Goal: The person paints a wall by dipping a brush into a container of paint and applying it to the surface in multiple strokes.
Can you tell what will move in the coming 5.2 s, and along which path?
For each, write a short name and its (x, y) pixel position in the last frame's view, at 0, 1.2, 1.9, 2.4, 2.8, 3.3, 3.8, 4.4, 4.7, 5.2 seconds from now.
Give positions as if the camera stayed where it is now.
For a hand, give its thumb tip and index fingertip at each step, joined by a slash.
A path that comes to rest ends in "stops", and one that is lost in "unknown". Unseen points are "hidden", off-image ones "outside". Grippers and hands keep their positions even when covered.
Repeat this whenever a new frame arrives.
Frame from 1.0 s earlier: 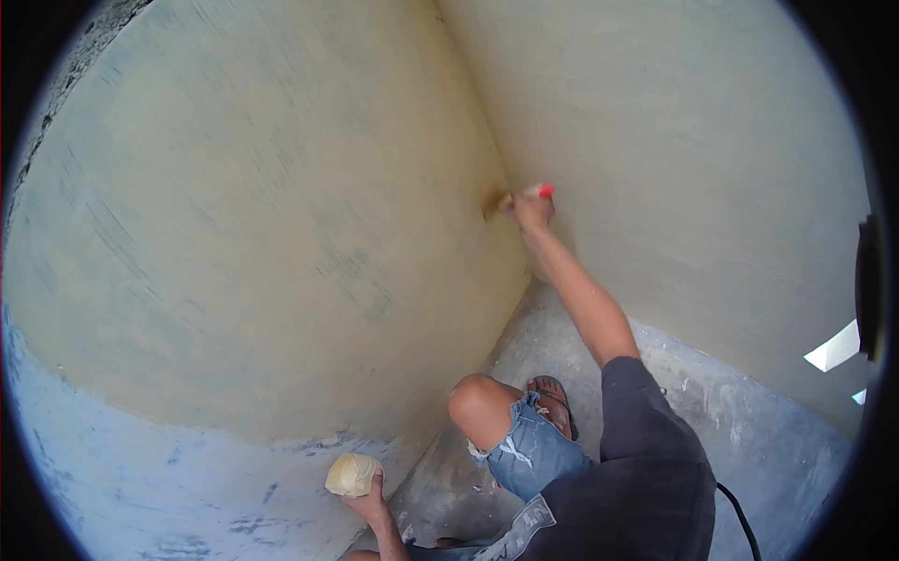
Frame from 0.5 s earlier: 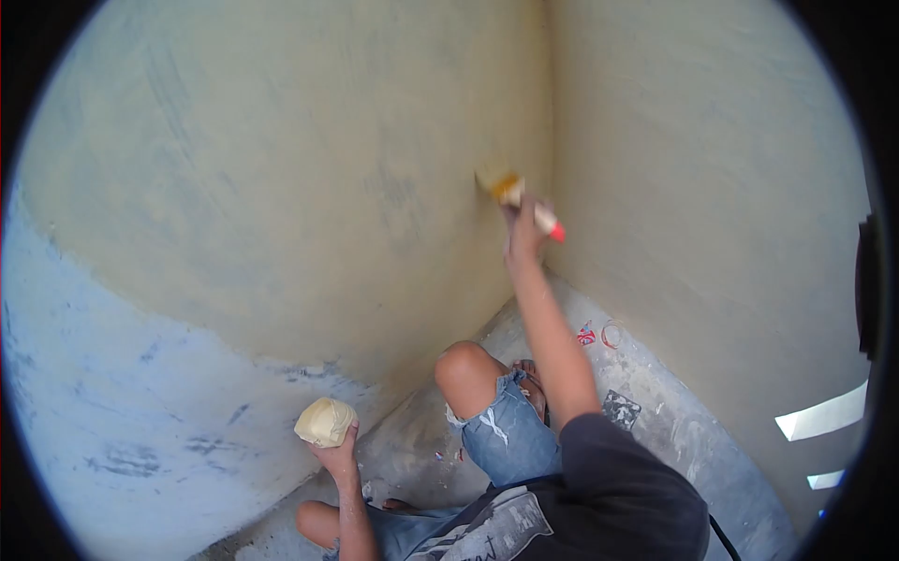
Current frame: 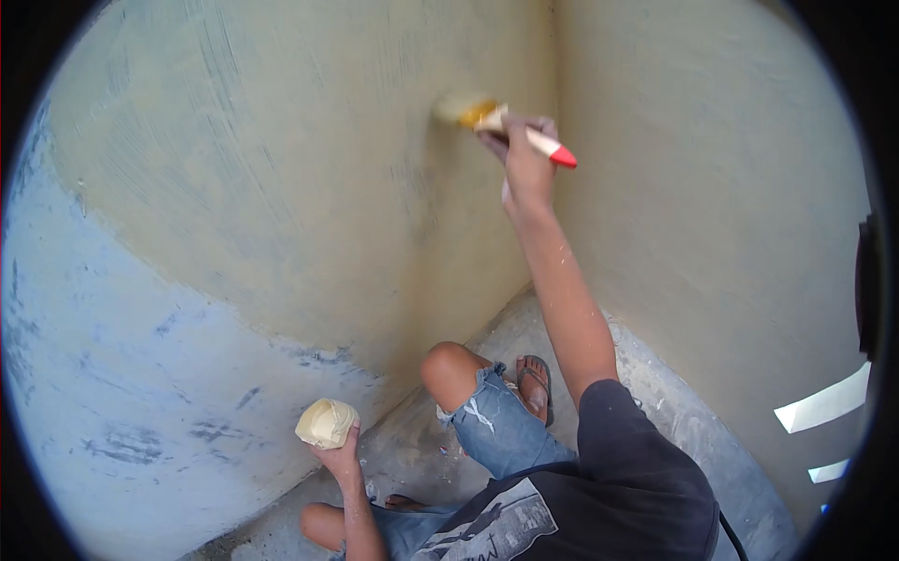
paintbrush with red-tipped handle: (506, 126) hidden hidden (102, 189) (182, 260) hidden (199, 112) (352, 334) (263, 249) (290, 337)
small plastic paint container: (326, 424) (312, 454) (297, 462) (304, 459) (305, 456) (308, 451) (313, 449) (312, 448) (309, 449) (304, 455)
left hand: (355, 423)/(312, 416) (339, 454)/(295, 448) (322, 463)/(281, 458) (328, 460)/(286, 455) (331, 457)/(287, 451) (333, 452)/(290, 447) (338, 451)/(295, 445) (336, 449)/(291, 442) (331, 450)/(286, 444) (325, 458)/(282, 451)

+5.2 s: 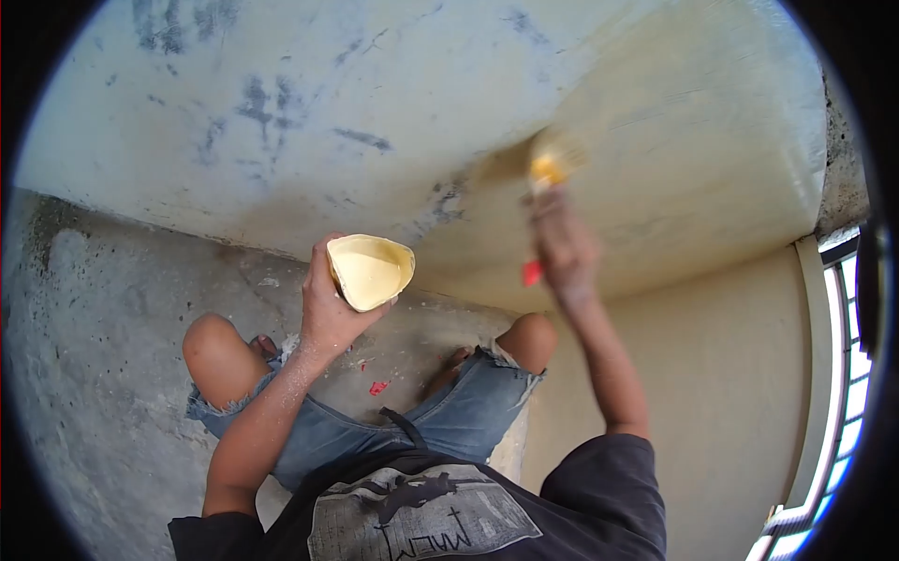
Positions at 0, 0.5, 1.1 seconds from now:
paintbrush with red-tipped handle: (542, 201) (664, 88) (780, 262)
small plastic paint container: (369, 271) (349, 265) (341, 270)
left hand: (388, 297)/(347, 239) (374, 291)/(328, 235) (373, 297)/(323, 243)
right hand: (548, 218)/(539, 200) (662, 91)/(653, 74) (757, 225)/(817, 191)

